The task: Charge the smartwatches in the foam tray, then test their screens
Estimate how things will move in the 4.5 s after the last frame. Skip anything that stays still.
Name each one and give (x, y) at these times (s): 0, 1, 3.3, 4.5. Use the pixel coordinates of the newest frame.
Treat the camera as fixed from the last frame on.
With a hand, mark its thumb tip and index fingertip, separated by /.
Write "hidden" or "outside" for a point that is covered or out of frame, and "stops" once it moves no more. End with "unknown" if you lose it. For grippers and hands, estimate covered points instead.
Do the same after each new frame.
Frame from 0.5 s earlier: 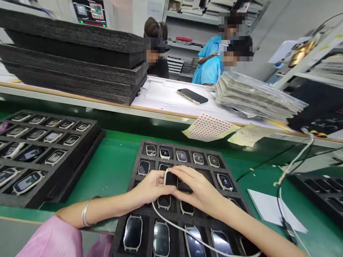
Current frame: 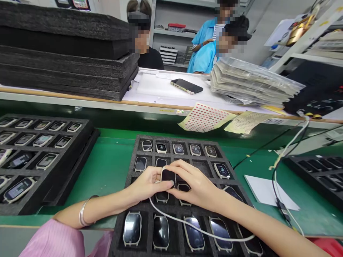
silver square smartwatch: (168, 178) (167, 180) hidden (201, 168)
silver square smartwatch: hidden (182, 164) (162, 169) (168, 180)
left hand: (177, 183)/(174, 182) (180, 186)/(178, 184) (171, 180)/(165, 177) (177, 185)/(172, 186)
right hand: (171, 186)/(164, 169) (170, 192)/(166, 172) (167, 179)/(162, 165) (170, 187)/(166, 172)

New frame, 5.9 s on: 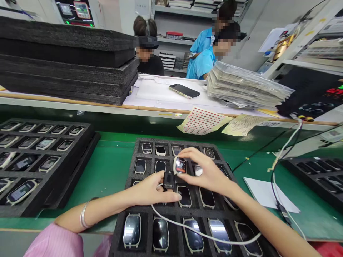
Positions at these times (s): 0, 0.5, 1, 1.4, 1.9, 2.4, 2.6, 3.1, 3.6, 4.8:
black charging dock with white cable: (169, 181) (158, 175) (147, 170) (150, 175) (151, 183) hidden hidden hidden hidden (151, 192)
silver square smartwatch: (160, 167) (160, 162) (160, 156) (166, 159) (157, 180) (156, 181) (155, 181) (157, 179) (157, 178) (160, 166)

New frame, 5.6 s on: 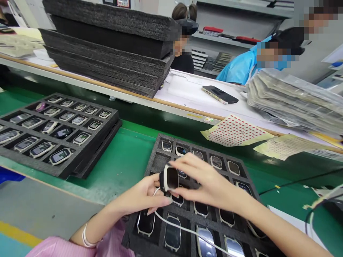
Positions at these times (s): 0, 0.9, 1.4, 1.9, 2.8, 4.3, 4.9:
black charging dock with white cable: (162, 181) hidden hidden hidden hidden hidden (169, 216)
silver square smartwatch: (171, 178) (163, 183) (165, 188) (165, 188) (164, 189) (163, 189) (165, 157)
left hand: (172, 199)/(174, 185) (170, 188)/(173, 184) (171, 192)/(171, 189) (172, 193)/(171, 190) (170, 194)/(169, 192) (170, 195)/(170, 190) outside/(174, 223)
right hand: (177, 183)/(169, 164) (168, 189)/(161, 176) (164, 199)/(163, 180) (165, 198)/(164, 182) (165, 196)/(163, 181) (166, 196)/(163, 183) (164, 165)/(166, 155)

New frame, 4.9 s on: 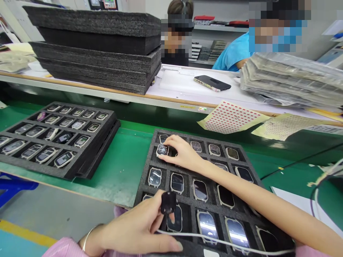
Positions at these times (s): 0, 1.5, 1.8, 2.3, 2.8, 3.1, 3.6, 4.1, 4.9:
black charging dock with white cable: (168, 202) hidden hidden hidden hidden hidden hidden hidden (166, 214)
silver square smartwatch: (155, 177) (161, 188) (161, 188) (162, 188) (162, 198) (164, 198) (164, 198) (164, 194) (159, 179)
silver square smartwatch: (177, 183) hidden hidden hidden hidden hidden hidden hidden (178, 192)
left hand: (176, 238)/(173, 208) (172, 197)/(168, 188) (172, 198)/(168, 188) (172, 200)/(171, 188) (175, 214)/(166, 207) (176, 215)/(168, 204) (177, 211)/(172, 203) (173, 206)/(173, 192) (178, 228)/(175, 211)
right hand: (161, 157)/(163, 148) (171, 199)/(154, 189) (168, 198)/(154, 186) (167, 200)/(156, 189) (167, 212)/(155, 198) (167, 217)/(156, 197) (166, 214)/(159, 192) (168, 207)/(161, 185) (181, 200)/(180, 189)

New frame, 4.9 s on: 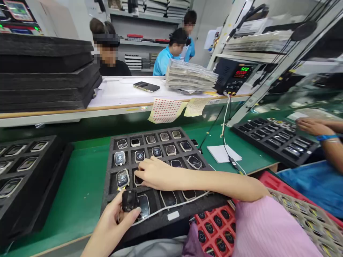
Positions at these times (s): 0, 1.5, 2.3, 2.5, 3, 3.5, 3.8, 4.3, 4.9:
black charging dock with white cable: (130, 200) hidden (127, 190) (128, 190) (142, 187) hidden hidden hidden hidden
silver square smartwatch: (139, 178) (129, 192) (139, 168) (141, 174) stops
silver square smartwatch: (151, 169) (151, 169) (151, 169) (151, 169) (157, 171) (139, 193) (139, 197) (140, 198) (143, 199)
left hand: (139, 204)/(139, 194) (133, 194)/(137, 185) (138, 199)/(137, 184) (138, 198)/(138, 184) (150, 192)/(149, 181) (150, 193)/(151, 183) (148, 196)/(151, 187) (148, 197)/(152, 186) (150, 199)/(153, 187)
right hand: (143, 183)/(141, 175) (131, 205)/(119, 186) (139, 181)/(131, 167) (150, 177)/(143, 167) (161, 175)/(152, 164) (148, 196)/(137, 187) (147, 201)/(137, 190) (149, 206)/(138, 192) (148, 208)/(141, 192)

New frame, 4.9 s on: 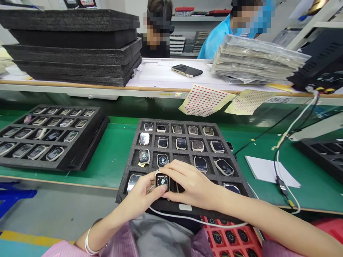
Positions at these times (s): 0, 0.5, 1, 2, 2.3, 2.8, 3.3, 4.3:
black charging dock with white cable: hidden (161, 178) (167, 181) hidden hidden hidden hidden hidden
silver square smartwatch: (162, 181) (174, 167) (183, 164) stops
silver square smartwatch: (200, 164) (203, 165) (204, 166) (182, 187) (183, 190) (184, 191) (186, 191) (184, 186)
left hand: (168, 185)/(173, 175) (171, 193)/(170, 179) (179, 194)/(179, 183) (189, 192)/(189, 182) (189, 194)/(190, 188) (189, 193)/(189, 191) (190, 196)/(193, 182) (189, 192)/(189, 181)
right hand: (164, 192)/(161, 176) (174, 178)/(170, 161) (205, 171)/(201, 163) (184, 197)/(176, 180) (186, 198)/(177, 182) (183, 207)/(178, 181) (183, 207)/(179, 183) (183, 197)/(177, 178)

